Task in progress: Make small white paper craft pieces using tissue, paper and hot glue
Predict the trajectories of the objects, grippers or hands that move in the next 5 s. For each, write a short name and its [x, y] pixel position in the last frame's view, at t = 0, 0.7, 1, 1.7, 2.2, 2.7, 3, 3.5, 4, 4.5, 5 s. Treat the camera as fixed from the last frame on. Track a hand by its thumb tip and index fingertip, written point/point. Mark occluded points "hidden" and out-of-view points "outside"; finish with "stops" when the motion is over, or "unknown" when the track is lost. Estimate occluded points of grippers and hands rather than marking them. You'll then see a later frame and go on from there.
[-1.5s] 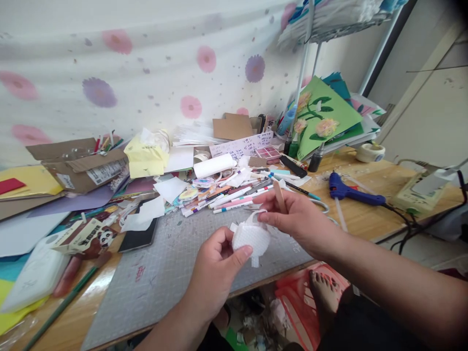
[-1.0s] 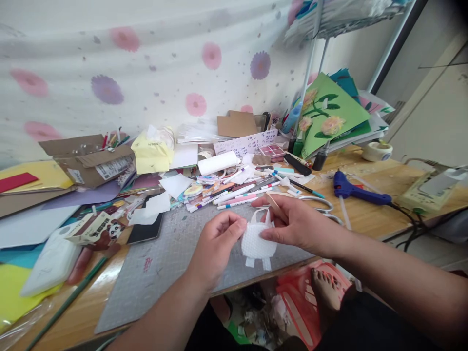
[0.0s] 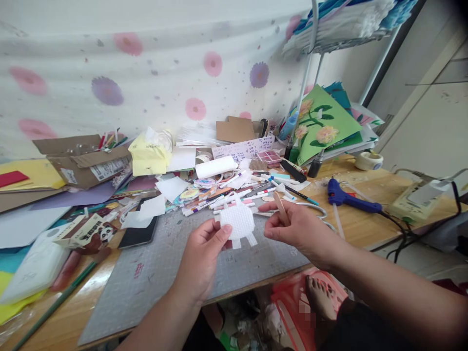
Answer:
white tissue craft piece with loop and tabs: [237, 221] [241, 225] [245, 229] [249, 232] [259, 235] [254, 239] [253, 238] [247, 243] [226, 240] [222, 226] [221, 226]
flat wooden craft stick: [282, 210] [281, 214] [267, 211] [271, 212] [282, 214] [275, 216] [274, 215] [270, 221] [279, 197] [235, 195] [238, 188]
left hand: [232, 225]/[233, 228] [236, 231]/[236, 235] [238, 245]/[234, 241] [228, 240]/[226, 251] [206, 226]/[211, 231] [238, 230]/[235, 229] [234, 240]/[231, 230] [240, 246]/[239, 238] [221, 237]/[226, 229] [218, 229]/[221, 224] [217, 220]/[216, 221]
right hand: [263, 232]/[259, 211] [264, 236]/[258, 219] [249, 237]/[247, 219] [253, 236]/[253, 218] [264, 238]/[260, 215] [259, 242]/[257, 219] [259, 243]/[256, 219] [253, 249]/[248, 222] [266, 207]/[264, 207] [224, 215]/[235, 217] [237, 201]/[238, 201]

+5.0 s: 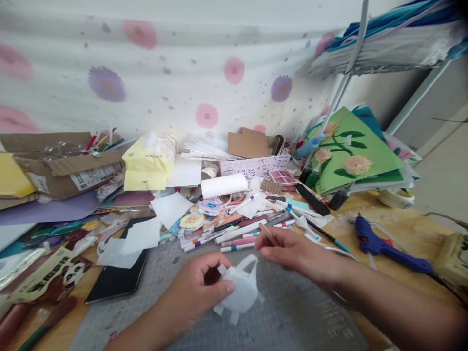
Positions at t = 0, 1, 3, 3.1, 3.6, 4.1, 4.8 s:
white tissue craft piece with loop and tabs: [241, 291] [216, 238] [239, 263] [241, 264] [231, 255] [235, 260] [251, 296]
flat wooden craft stick: [270, 237] [312, 194] stops
left hand: [237, 282]/[233, 278] [209, 236]/[207, 233] [229, 265]/[231, 253] [231, 267]/[233, 254] [224, 255]/[222, 247] [230, 263]/[227, 256] [246, 300]/[244, 290]
right hand: [266, 254]/[265, 252] [290, 269]/[286, 262] [270, 329]/[252, 274] [265, 334]/[250, 289] unknown

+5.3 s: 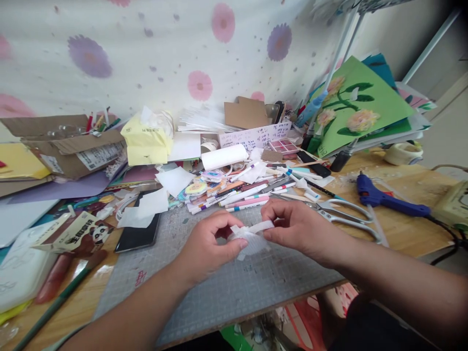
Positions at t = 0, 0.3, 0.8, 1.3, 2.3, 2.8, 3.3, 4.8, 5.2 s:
white tissue craft piece with loop and tabs: [251, 241] [250, 247] [250, 247] [241, 233] [252, 242] [255, 243] [249, 232] [250, 234] [260, 238]
left hand: [245, 241]/[246, 235] [249, 239]/[245, 235] [251, 238]/[244, 236] [239, 221]/[233, 226] [250, 236]/[244, 231] [248, 230]/[243, 233] [242, 223]/[239, 225] [242, 224]/[239, 224] [253, 235]/[242, 231]
right hand: [263, 234]/[270, 232] [268, 240]/[258, 216] [263, 236]/[259, 234] [299, 208]/[304, 219] [264, 231]/[261, 233] [277, 229]/[284, 235] [357, 337]/[309, 276] [280, 228]/[278, 229] [268, 234]/[266, 213]

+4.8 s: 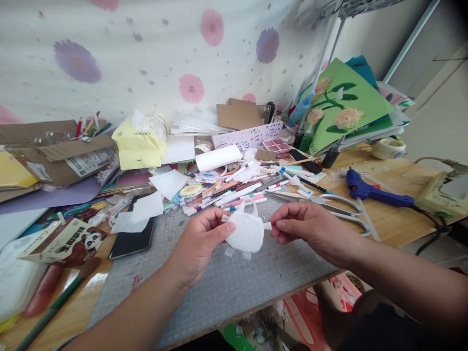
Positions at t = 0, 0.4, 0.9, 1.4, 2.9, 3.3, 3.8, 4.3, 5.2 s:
white tissue craft piece with loop and tabs: [246, 232] [258, 235] [252, 265] [266, 234] [251, 227] [245, 241] [238, 246] stops
left hand: [237, 222]/[234, 222] [247, 233]/[237, 229] [244, 228]/[237, 214] [234, 220]/[231, 215] [250, 237]/[246, 238] [241, 241]/[237, 244] [185, 193]/[185, 202] [195, 215]/[198, 217] [197, 212]/[199, 215]
right hand: [273, 224]/[272, 225] [262, 230]/[260, 210] [256, 258]/[249, 228] [272, 226]/[267, 210] [273, 228]/[262, 209] [261, 213]/[255, 212] [245, 193]/[243, 195] [247, 193]/[244, 194] [248, 186]/[246, 183]

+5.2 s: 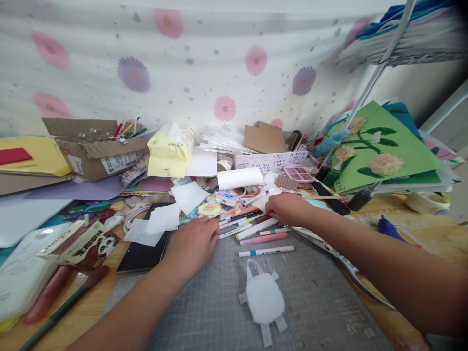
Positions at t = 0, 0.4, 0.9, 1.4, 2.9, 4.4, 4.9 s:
white marker with neon yellow band: [235, 230] [235, 230] [235, 230] [250, 227] [339, 332] [360, 276] [352, 264]
left hand: [215, 235]/[216, 239] [216, 233]/[216, 238] [216, 232]/[217, 238] [241, 246]/[239, 225] outside/[283, 350] [253, 258]/[241, 284] [241, 247]/[246, 243]
right hand: [269, 215]/[266, 210] [270, 216]/[268, 213] [268, 216]/[264, 209] [279, 227]/[277, 228] [312, 346]/[299, 335] [328, 268]/[335, 276] [318, 259]/[324, 261]

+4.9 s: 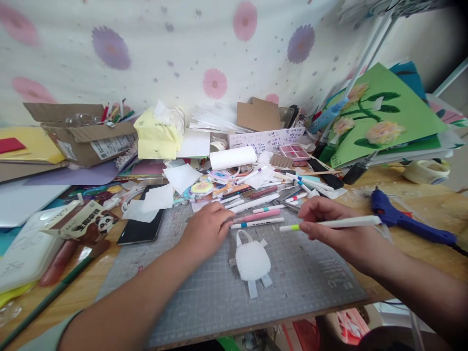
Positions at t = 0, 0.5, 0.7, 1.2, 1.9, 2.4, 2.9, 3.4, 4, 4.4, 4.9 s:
white tissue craft piece with loop and tabs: [252, 261] [252, 261] [252, 261] [252, 261] [252, 261] [252, 261] [252, 261] [255, 258] [266, 255] stops
white marker with neon yellow band: [331, 224] [300, 221] [293, 219] [301, 233] [281, 206] [245, 232] stops
pink marker: [257, 215] [253, 216] [242, 212] [270, 212] [238, 190] [262, 214] [295, 243] [305, 260] [317, 243] [303, 251] [302, 254]
left hand: [230, 220]/[236, 217] [230, 213]/[232, 218] [219, 202]/[220, 208] [231, 210]/[232, 217] [236, 214]/[235, 222] [249, 233]/[245, 236] [260, 258]/[238, 266] [252, 286]/[246, 286] [266, 306]/[269, 285] [257, 308]/[262, 280] [256, 303]/[259, 281]
right hand: [300, 224]/[306, 226] [285, 220]/[286, 229] [279, 221]/[276, 225] [281, 226]/[279, 224] [278, 207]/[274, 208] [275, 237]/[264, 216] [275, 247]/[265, 243] [291, 267]/[273, 243] [291, 241]/[286, 240] [275, 250]/[280, 248] [274, 251]/[280, 253]

